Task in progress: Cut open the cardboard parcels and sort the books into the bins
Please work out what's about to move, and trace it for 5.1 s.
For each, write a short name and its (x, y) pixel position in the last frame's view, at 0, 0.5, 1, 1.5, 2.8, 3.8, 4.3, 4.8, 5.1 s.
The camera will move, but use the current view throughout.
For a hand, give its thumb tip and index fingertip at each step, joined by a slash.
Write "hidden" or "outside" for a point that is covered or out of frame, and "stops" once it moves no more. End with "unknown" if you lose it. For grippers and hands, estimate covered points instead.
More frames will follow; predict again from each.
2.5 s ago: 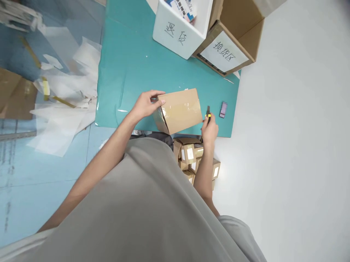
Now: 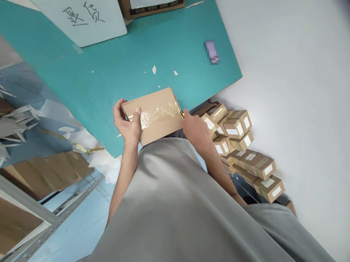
taped brown cardboard parcel: (154, 116) (144, 116) (141, 121) (180, 89) (172, 85) (178, 88) (176, 88) (164, 100) (162, 92)
black and yellow utility knife: (184, 117) (198, 103) (171, 99) (205, 71) (166, 93) (211, 69) (220, 62) (208, 70) (199, 76)
left hand: (140, 108)/(123, 96) (126, 111)/(108, 104) (99, 127)/(108, 139) (152, 93)/(156, 100) (164, 104)/(157, 94) (165, 101)/(156, 94) (162, 102)/(152, 96) (141, 115)/(132, 109) (142, 114)/(131, 107)
right hand: (185, 121)/(186, 113) (193, 101)/(192, 103) (166, 96)/(167, 99) (203, 68)/(203, 75) (165, 94)/(165, 92) (212, 71)/(210, 72) (218, 65)/(214, 65) unknown

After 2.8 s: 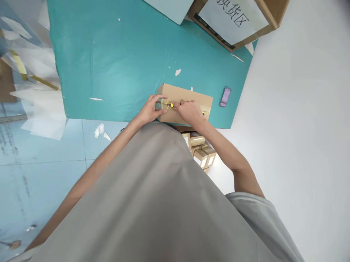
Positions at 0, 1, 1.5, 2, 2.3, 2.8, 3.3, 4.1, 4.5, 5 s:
taped brown cardboard parcel: (185, 104) (187, 107) (185, 107) (168, 106) (172, 101) (173, 105) (171, 102) (171, 103) (174, 103) (176, 104)
black and yellow utility knife: (176, 106) (218, 114) (226, 114) (216, 114) (208, 115) (205, 112) (165, 120) (150, 106) (152, 114) (153, 116)
left hand: (167, 112)/(167, 99) (170, 110)/(165, 98) (166, 109)/(162, 97) (138, 104)/(132, 91) (139, 103)/(132, 87) (133, 79)/(134, 85) (156, 88)/(154, 82) (154, 87)/(153, 82) stops
right hand: (175, 107)/(175, 104) (218, 116)/(216, 114) (224, 115)/(221, 112) unknown

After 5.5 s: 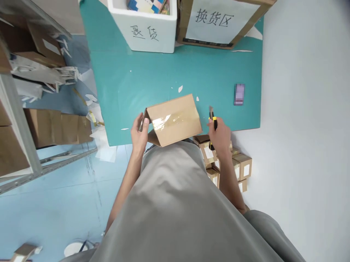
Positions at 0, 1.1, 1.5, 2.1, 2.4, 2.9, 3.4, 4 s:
black and yellow utility knife: (214, 125) (209, 116) (208, 114) (211, 121) (214, 128) (213, 128) (213, 126) (215, 132)
left hand: (149, 119)/(145, 112) (158, 113)/(149, 104) (159, 111)/(150, 103) (162, 112)/(152, 104) (163, 113)/(153, 104) (161, 114)/(153, 106) (161, 114)/(152, 107) (162, 113)/(155, 106)
right hand: (211, 120)/(210, 122) (202, 117)/(200, 116) (204, 119)/(200, 121) (208, 132)/(204, 127) (209, 136)/(206, 128) (207, 137)/(206, 126) (208, 134)/(206, 127) (204, 126)/(201, 125)

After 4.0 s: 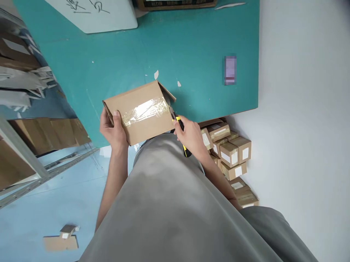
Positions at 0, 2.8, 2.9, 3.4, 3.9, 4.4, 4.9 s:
taped brown cardboard parcel: (140, 113) (136, 104) (135, 104) (134, 105) (137, 110) (138, 111) (132, 112)
black and yellow utility knife: (182, 130) (200, 103) stops
translucent white packing sheet: hidden (88, 114) (88, 114) (88, 114) (88, 114) (88, 114) (134, 110)
left hand: (118, 113)/(112, 104) (110, 116)/(103, 102) (110, 117)/(102, 103) (128, 135)/(110, 121) (137, 131)/(146, 117) (121, 134)/(114, 118) (141, 111)/(146, 99)
right hand: (175, 122)/(174, 119) (165, 95)/(168, 95) (166, 98)/(170, 96) (142, 88)/(147, 65) (155, 91)/(156, 70) (176, 96)/(178, 98) (165, 104)/(169, 92)

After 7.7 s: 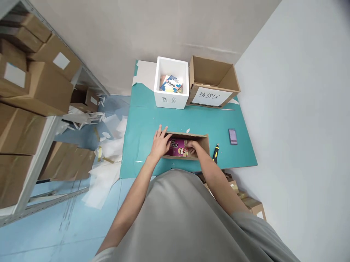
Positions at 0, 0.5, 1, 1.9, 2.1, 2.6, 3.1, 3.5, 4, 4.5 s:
magenta cartoon book: (178, 148) hidden hidden (166, 79) (214, 100) (229, 119) (282, 116) (274, 123) (284, 117) (279, 122)
left hand: (169, 142)/(172, 136) (171, 141)/(174, 136) (172, 137)/(174, 134) (157, 112)/(156, 100) (193, 144)/(194, 121) (199, 125)/(199, 117) (251, 150)/(258, 130) (249, 126)/(238, 118) (259, 138)/(259, 128) (260, 122)/(247, 116)

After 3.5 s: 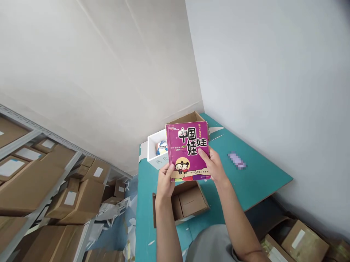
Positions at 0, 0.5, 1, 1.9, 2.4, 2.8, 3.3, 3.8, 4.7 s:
magenta cartoon book: (189, 151) (201, 140) (200, 145) (195, 142) (193, 139) (196, 140) (187, 141) (184, 155) (150, 173)
left hand: (174, 163)/(178, 156) (200, 162)/(198, 154) (184, 154)/(185, 150) (178, 154)/(169, 150) (192, 157)/(189, 153) (188, 155)/(181, 149) (189, 161)/(185, 155) (170, 161)/(167, 155) (129, 189)/(128, 190)
right hand: (199, 149)/(195, 145) (192, 150)/(195, 141) (209, 143)/(204, 142) (204, 137)/(201, 137) (193, 146)/(193, 138) (208, 139)/(203, 135) (192, 149)/(191, 141) (191, 152)/(189, 149) (159, 172)/(164, 161)

